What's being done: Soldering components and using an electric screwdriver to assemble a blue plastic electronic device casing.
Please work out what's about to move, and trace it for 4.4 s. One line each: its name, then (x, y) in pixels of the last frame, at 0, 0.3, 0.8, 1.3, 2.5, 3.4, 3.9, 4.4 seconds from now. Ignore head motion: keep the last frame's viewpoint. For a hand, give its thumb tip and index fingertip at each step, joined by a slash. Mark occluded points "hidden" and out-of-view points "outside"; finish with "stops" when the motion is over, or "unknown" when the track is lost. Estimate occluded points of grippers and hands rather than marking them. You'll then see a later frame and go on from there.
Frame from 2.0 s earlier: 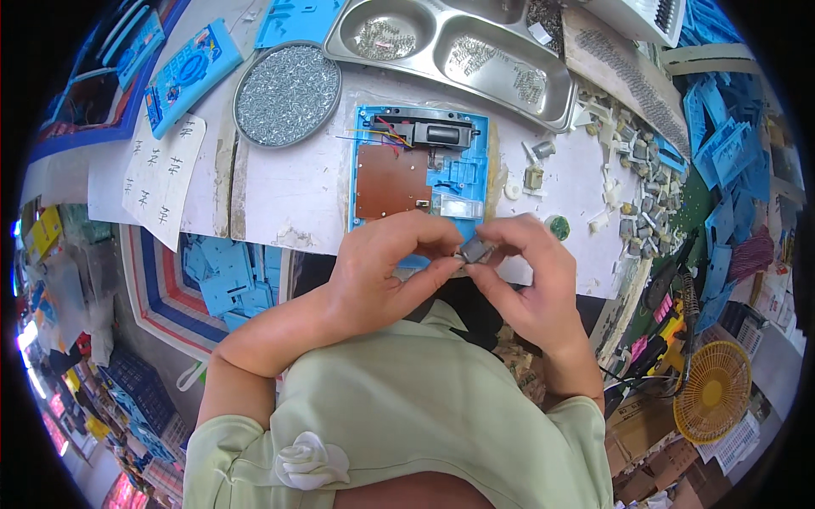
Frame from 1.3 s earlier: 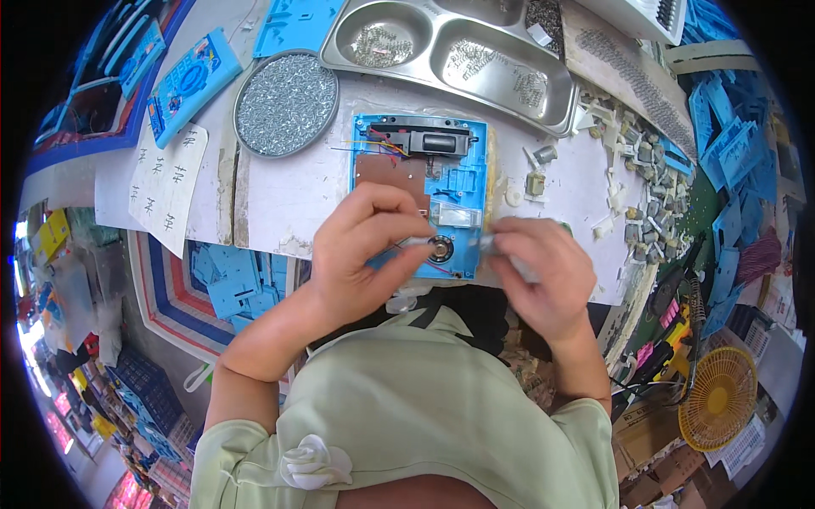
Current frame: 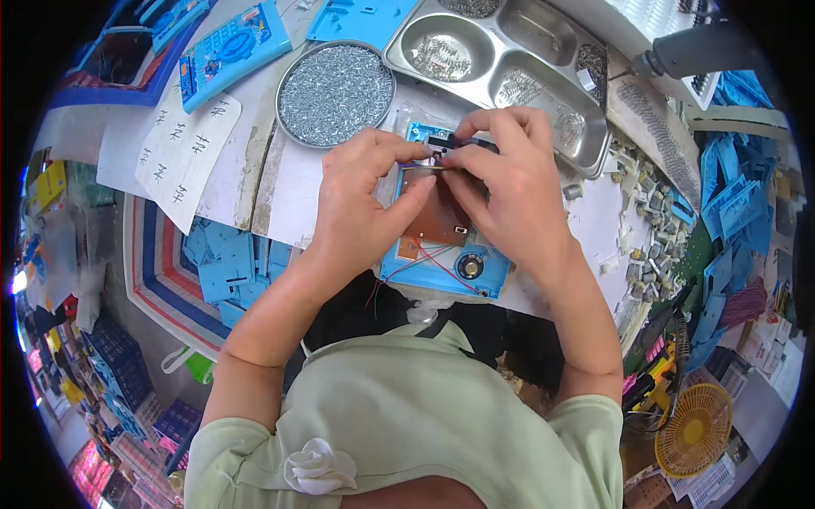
left hand: (418, 182)/(423, 155) (420, 194)/(427, 167) (451, 185)/(467, 173) (456, 191)/(466, 184) (468, 203)/(487, 189) (479, 196)/(496, 185) (479, 196)/(493, 182) (490, 209)/(499, 199)
right hand: (461, 176)/(462, 160) (481, 195)/(484, 184) (480, 189)/(493, 179) (483, 203)/(494, 194) (490, 211)/(494, 202) (500, 215)/(510, 200) (514, 221)/(521, 195) (673, 378)/(668, 371)

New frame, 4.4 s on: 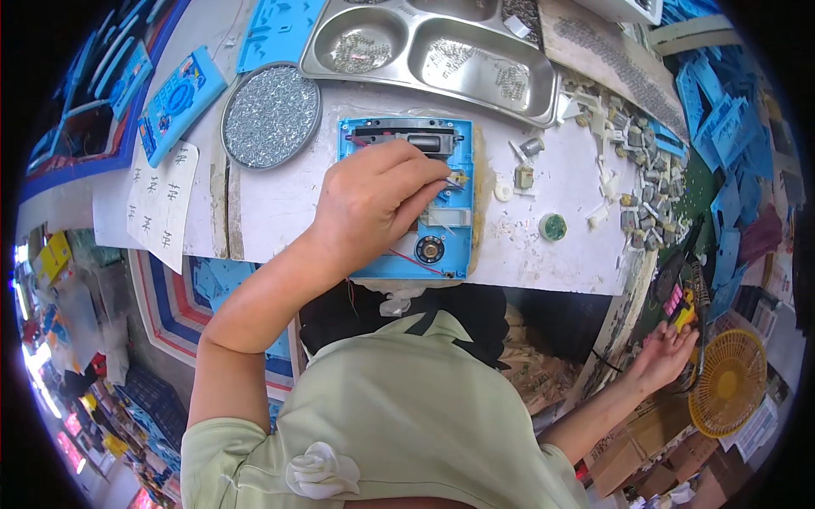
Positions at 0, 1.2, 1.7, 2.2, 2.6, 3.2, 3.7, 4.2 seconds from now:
black-handled soldering iron: (699, 324) (543, 236) (530, 233) (532, 238) (536, 244) (549, 242) (554, 250) (542, 258)
left hand: (438, 185)/(443, 173) (428, 186)/(437, 174) (431, 186)/(438, 175) (430, 187)/(438, 175) (432, 186)/(439, 175) (376, 190)/(400, 170) (434, 182)/(445, 174) (425, 207)/(436, 195)
right hand: (696, 334)/(690, 326) (518, 264)/(537, 243) (508, 262)/(523, 243) (510, 264)/(526, 245) (513, 267)/(530, 250) (528, 261)/(547, 245) (533, 265)/(556, 249) (517, 277)/(537, 258)

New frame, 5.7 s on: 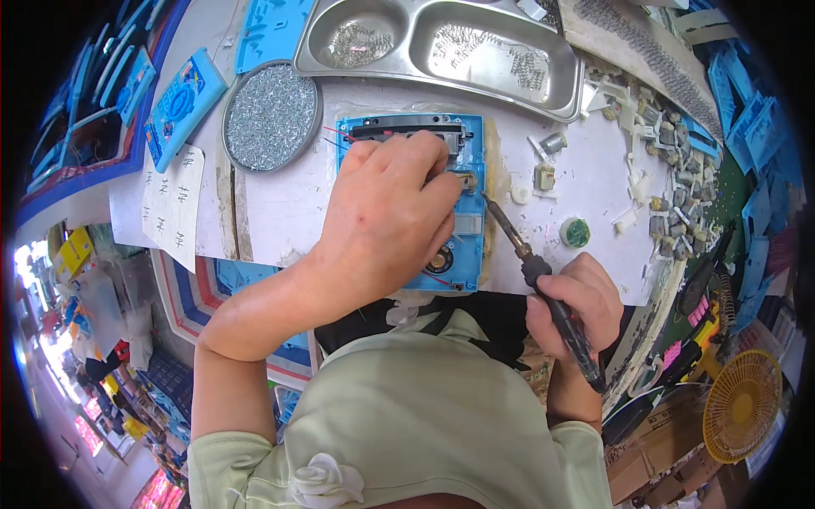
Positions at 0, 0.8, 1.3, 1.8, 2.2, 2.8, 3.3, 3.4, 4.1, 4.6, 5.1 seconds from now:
black-handled soldering iron: (546, 286) (530, 177) (462, 138) (463, 134) (466, 129) (541, 230) (508, 252) (506, 251) (511, 257) (524, 246) (513, 233)
left hand: (434, 210)/(446, 190) (415, 179)/(416, 167) (415, 175)/(411, 167) (409, 175)/(406, 168) (407, 178)/(407, 176) (397, 176)/(391, 169) (397, 171)/(388, 167) (397, 171)/(388, 167) (396, 171)/(387, 167) (398, 172)/(386, 166) (402, 169)/(391, 166)
right hand: (527, 289)/(542, 275) (483, 217)/(517, 152) (428, 178)/(435, 106) (431, 167)/(430, 107) (432, 161)/(435, 87) (512, 241)/(548, 203) (491, 254)/(491, 233) (490, 250)/(491, 232) (497, 254)/(483, 245) (509, 249)/(507, 228) (498, 239)/(492, 215)

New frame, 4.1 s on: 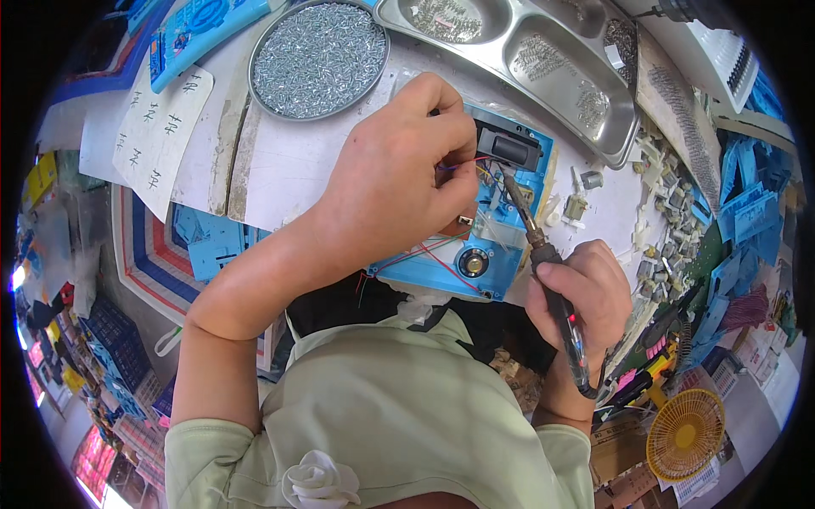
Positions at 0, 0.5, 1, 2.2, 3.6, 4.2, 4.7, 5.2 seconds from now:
black-handled soldering iron: (553, 279) (566, 272) (558, 257) (583, 283) (595, 319) (554, 321) (559, 325) (553, 320)
left hand: (457, 163)/(450, 157) (459, 165)/(451, 156) (463, 163)/(454, 156) (471, 164)/(453, 161) (467, 241)/(477, 233) (460, 244)/(471, 236) (461, 242)/(470, 236) unknown
right hand: (529, 271)/(542, 265) (545, 269)/(563, 254) (536, 257)/(550, 238) (558, 281)/(591, 264) (564, 325)/(598, 304) (538, 322)/(550, 304) (539, 322)/(554, 306) (534, 319)/(550, 299)

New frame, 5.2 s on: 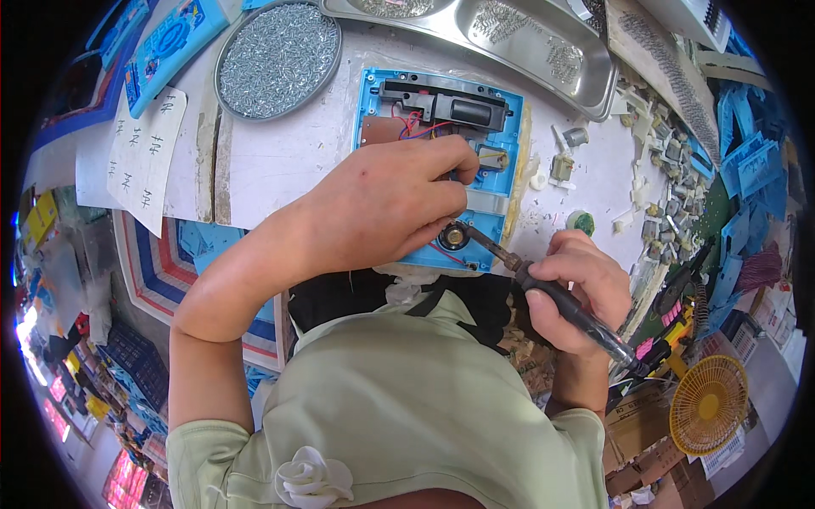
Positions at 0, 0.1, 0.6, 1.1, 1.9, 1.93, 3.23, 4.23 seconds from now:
black-handled soldering iron: (548, 289) (556, 294) (562, 295) (554, 292) (642, 295) (650, 296) (654, 266) (675, 411)
right hand: (529, 290)/(542, 266) (536, 292)/(551, 268) (540, 298)/(556, 272) (533, 292)/(546, 269) (635, 303)/(648, 272) (647, 303)/(659, 272) (654, 269)/(665, 242) (690, 387)/(691, 385)

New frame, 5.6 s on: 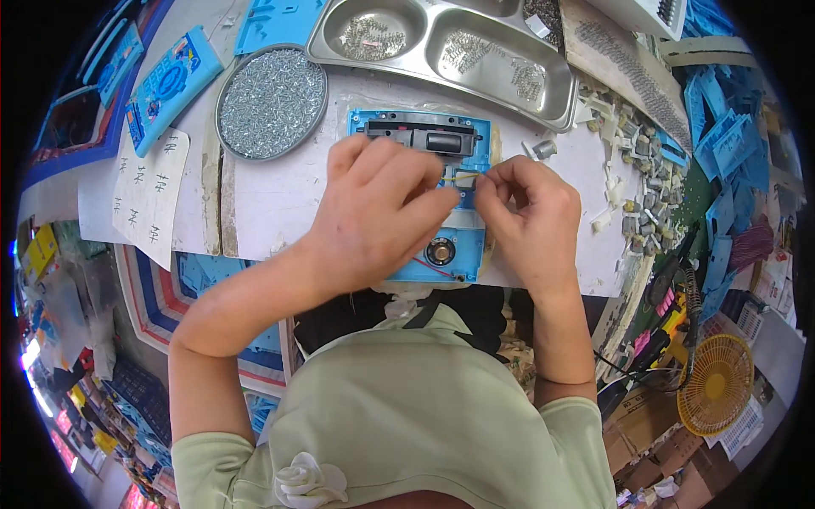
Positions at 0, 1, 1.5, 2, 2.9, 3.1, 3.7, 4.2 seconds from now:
blue plastic back cover: hidden hidden hidden hidden (624, 155) (458, 108) (418, 195) (425, 193)
left hand: (432, 223)/(452, 201) (466, 177)/(470, 164) (464, 166)/(486, 139) (450, 161)/(480, 129) (488, 149)/(498, 77) (412, 115)/(413, 66) (375, 221)/(355, 151) (342, 222)/(347, 173)
right hand: (481, 186)/(494, 188) (488, 193)/(503, 191) (486, 191)/(498, 194) (691, 172)/(695, 172) (679, 245)/(680, 194) (538, 199)/(561, 133) (469, 235)/(474, 188) (488, 255)/(463, 198)

